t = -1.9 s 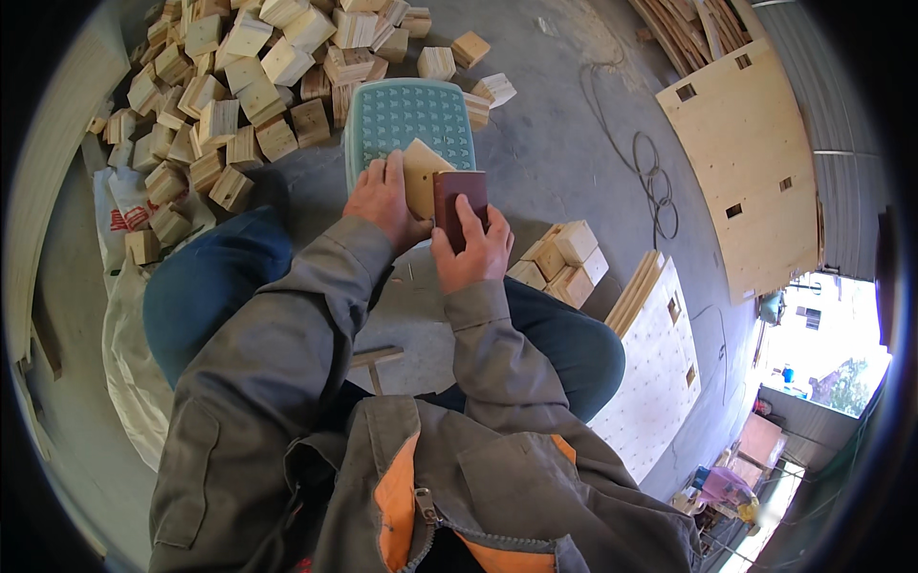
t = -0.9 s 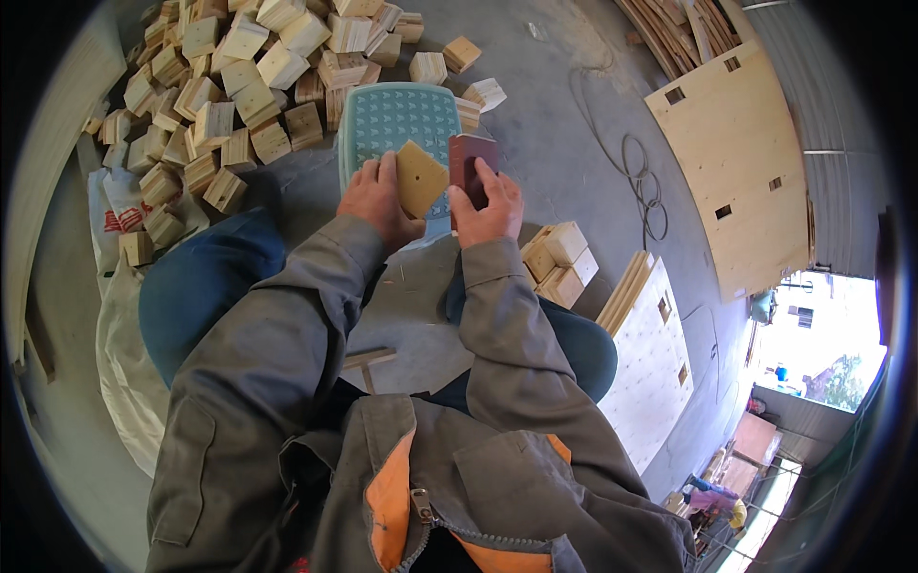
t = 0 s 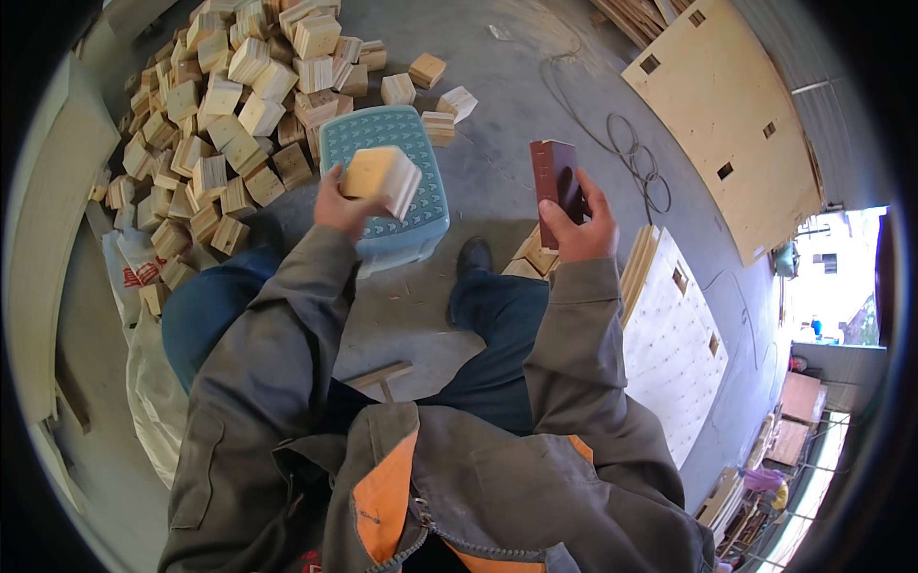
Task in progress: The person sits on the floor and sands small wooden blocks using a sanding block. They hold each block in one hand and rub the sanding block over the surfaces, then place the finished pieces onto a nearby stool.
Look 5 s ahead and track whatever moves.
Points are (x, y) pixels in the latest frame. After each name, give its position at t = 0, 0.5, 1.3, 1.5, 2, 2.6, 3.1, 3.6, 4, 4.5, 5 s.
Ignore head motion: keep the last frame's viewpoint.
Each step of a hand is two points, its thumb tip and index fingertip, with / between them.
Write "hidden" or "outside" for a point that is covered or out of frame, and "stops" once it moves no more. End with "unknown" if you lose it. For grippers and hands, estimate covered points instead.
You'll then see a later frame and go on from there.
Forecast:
small layered plywood block: (382, 180) (344, 170) (377, 197) (362, 197) (360, 202) (391, 199) (396, 203) (405, 196) (399, 201) (402, 199) (390, 205)
dark red sanding block: (558, 189) (551, 184) (533, 183) (528, 183) (499, 193) (425, 212) (404, 163) (431, 224) (417, 167) (420, 191) (394, 173)
left hand: (378, 191)/(344, 165) (320, 172)/(331, 179) (363, 233)/(349, 168) (347, 231)/(330, 171) (362, 235)/(336, 180) (407, 238)/(373, 177) (407, 234)/(374, 182) stops
right hand: (544, 206)/(577, 172) (540, 199)/(577, 168) (519, 207)/(557, 167) (515, 207)/(552, 166) (487, 222)/(519, 174) (417, 250)/(425, 203) (396, 191)/(401, 155) (423, 257)/(428, 214) (408, 192)/(413, 155) (412, 220)/(418, 179) (388, 200)/(391, 162)

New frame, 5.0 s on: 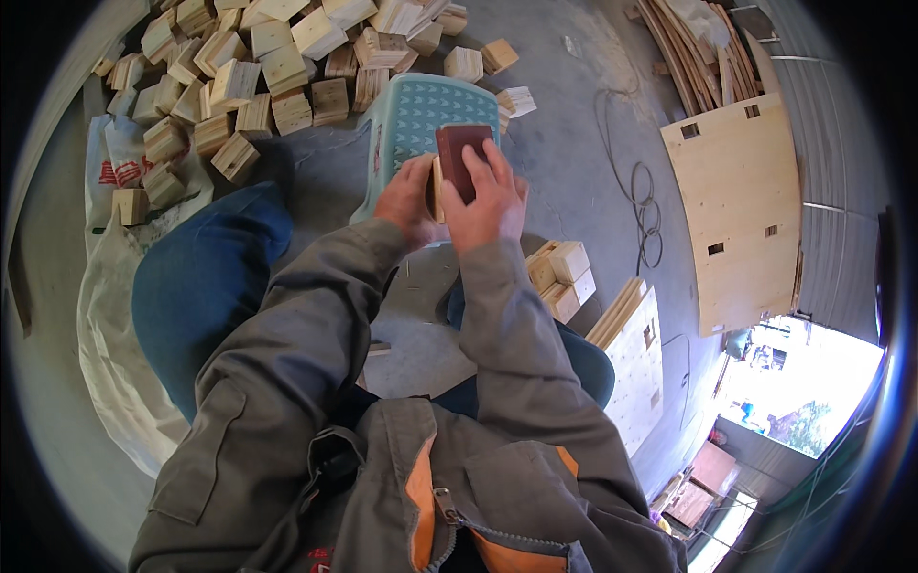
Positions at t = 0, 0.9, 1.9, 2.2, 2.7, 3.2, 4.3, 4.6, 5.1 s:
small layered plywood block: (440, 189) (433, 187) (446, 185) (454, 188) (465, 183) (451, 188) (454, 188) (461, 176) (455, 186)
dark red sanding block: (466, 162) (461, 189) (472, 197) (475, 130) (473, 242) (469, 131) (478, 133) (481, 215) (494, 187)
right hand: (448, 187)/(468, 150) (445, 217)/(458, 177) (458, 225)/(472, 184) (462, 153)/(478, 120) (453, 273)/(470, 232) (453, 154)/(471, 121) (464, 158)/(480, 124) (461, 243)/(481, 201) (477, 210)/(497, 173)

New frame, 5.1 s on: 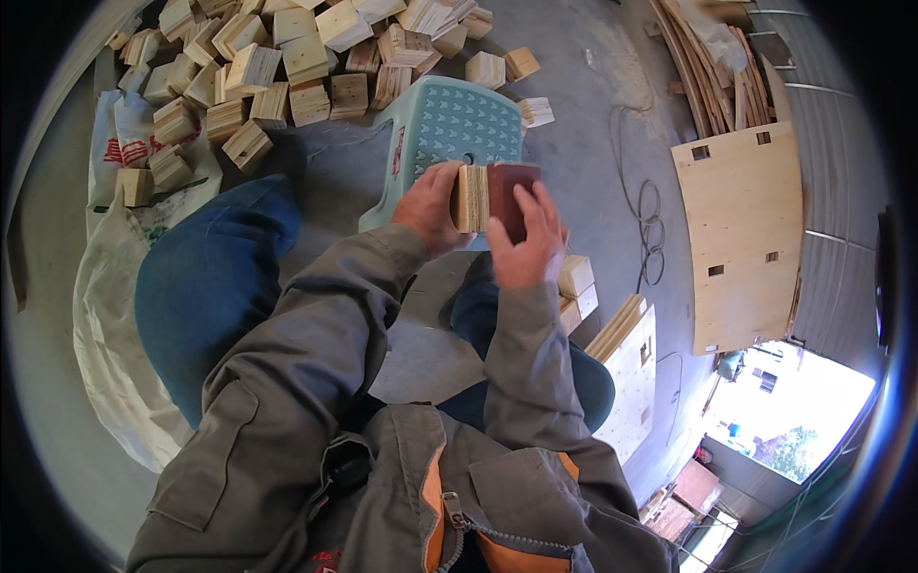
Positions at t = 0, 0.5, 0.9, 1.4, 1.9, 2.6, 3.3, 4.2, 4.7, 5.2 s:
dark red sanding block: (515, 202) (519, 196) (495, 248) (518, 166) (505, 217) stops
left hand: (472, 229)/(462, 164) (470, 228)/(462, 165) (477, 227)/(464, 163) (476, 228)/(465, 165) (469, 225)/(465, 163) (477, 156)/(471, 160) (471, 153)/(457, 158) (473, 158)/(458, 160) (467, 150)/(460, 158) (455, 143)/(450, 153)
right hand: (496, 223)/(519, 188) (498, 219)/(525, 187) (474, 276)/(497, 237) (496, 192)/(519, 158) (479, 240)/(507, 205) stops

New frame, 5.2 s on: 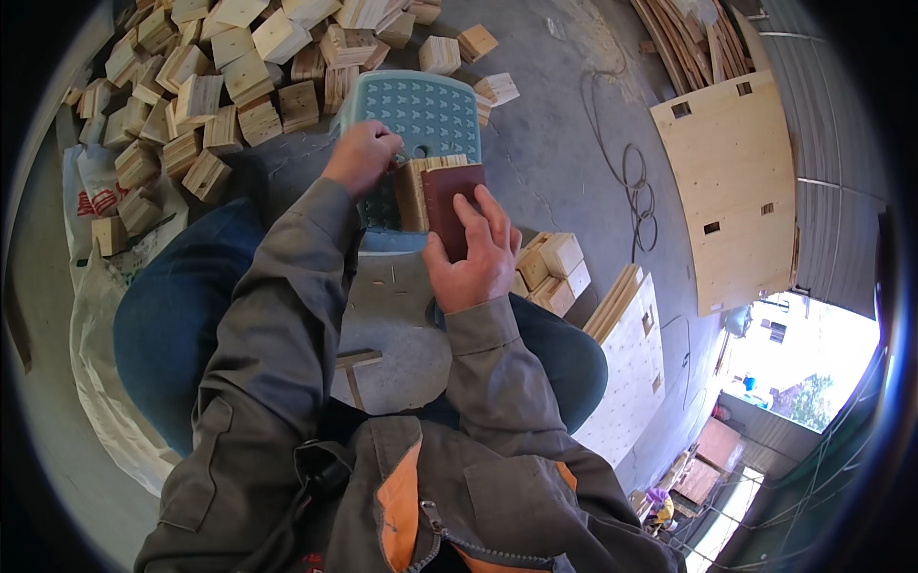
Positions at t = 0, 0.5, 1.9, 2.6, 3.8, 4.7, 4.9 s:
small layered plywood block: (420, 189) (420, 189) (420, 189) (437, 183) (454, 191) (452, 203) (451, 202)
dark red sanding block: (456, 208) (454, 209) (452, 205) (450, 233) (459, 242) (499, 214) (495, 200)
left hand: (402, 138)/(399, 149) (432, 118)/(432, 99) (383, 155)/(393, 141) (436, 224)/(410, 157) (434, 224)/(425, 169) stops
right hand: (436, 240)/(455, 197) (433, 242)/(455, 199) (433, 238)/(456, 197) (433, 265)/(453, 222) (440, 271)/(459, 228) (499, 220)/(515, 192) (496, 202)/(503, 178)

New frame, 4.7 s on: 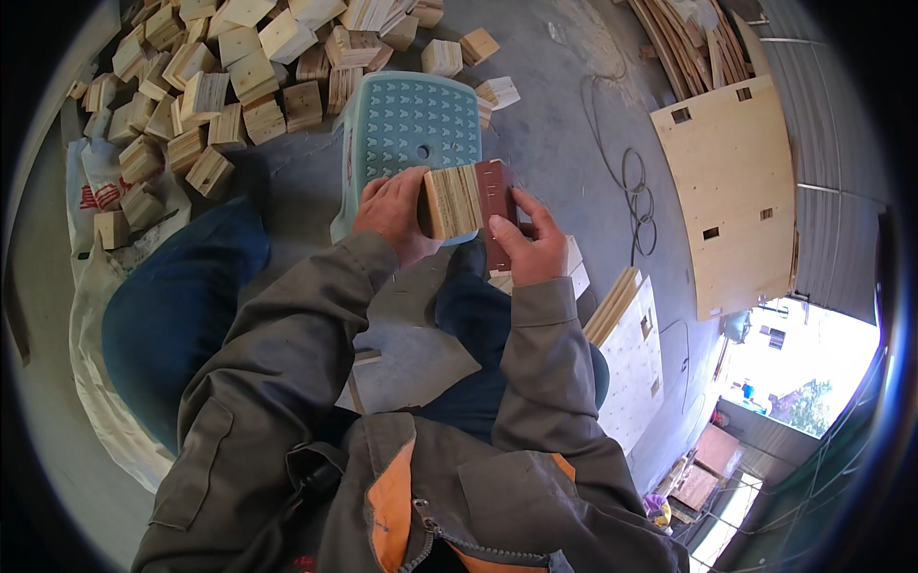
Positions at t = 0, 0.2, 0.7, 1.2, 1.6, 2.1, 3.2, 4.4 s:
small layered plywood block: (452, 202) (451, 201) (455, 202) (458, 200) (465, 171) (438, 170) (428, 191) (431, 190)
dark red sanding block: (498, 213) (494, 200) (499, 185) (527, 282) (546, 257) (540, 256) (478, 215) (487, 150)
left hand: (437, 232)/(427, 168) (432, 230)/(426, 170) (434, 229)/(430, 170) (436, 230)/(431, 167) (422, 182)/(446, 138) (386, 201)/(421, 156) (424, 221)/(405, 160) (429, 217)/(411, 156)
right hand: (498, 220)/(514, 192) (495, 202)/(502, 179) (504, 183)/(501, 166) (538, 285)/(536, 260) (563, 262)/(558, 233) (550, 259)/(551, 236) (449, 238)/(477, 202) (461, 178)/(488, 140)

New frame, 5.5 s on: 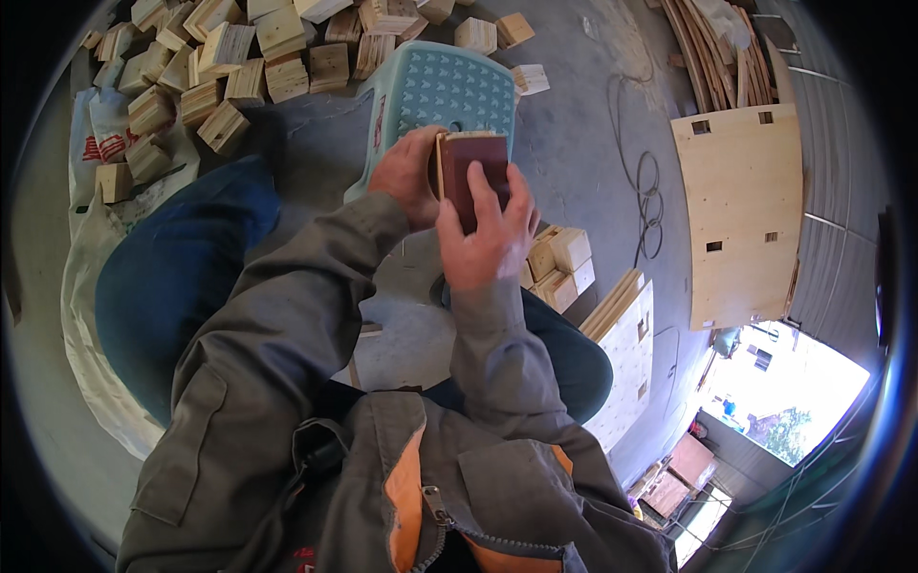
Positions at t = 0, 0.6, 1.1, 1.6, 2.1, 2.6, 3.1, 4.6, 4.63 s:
small layered plywood block: (448, 155) (470, 163) (452, 169) (466, 156) (456, 166) (443, 172) (471, 159) (471, 169) (471, 169)
dark red sanding block: (475, 180) (475, 231) (480, 104) (480, 198) (492, 172) (473, 129) (487, 215) (504, 97) (504, 97)
right hand: (447, 206)/(472, 165) (451, 252)/(476, 211) (460, 133)/(481, 92) (454, 224)/(475, 181) (466, 196)/(490, 154) (452, 158)/(470, 118) (464, 242)/(485, 199) (487, 121)/(507, 86) (487, 119)/(508, 84)

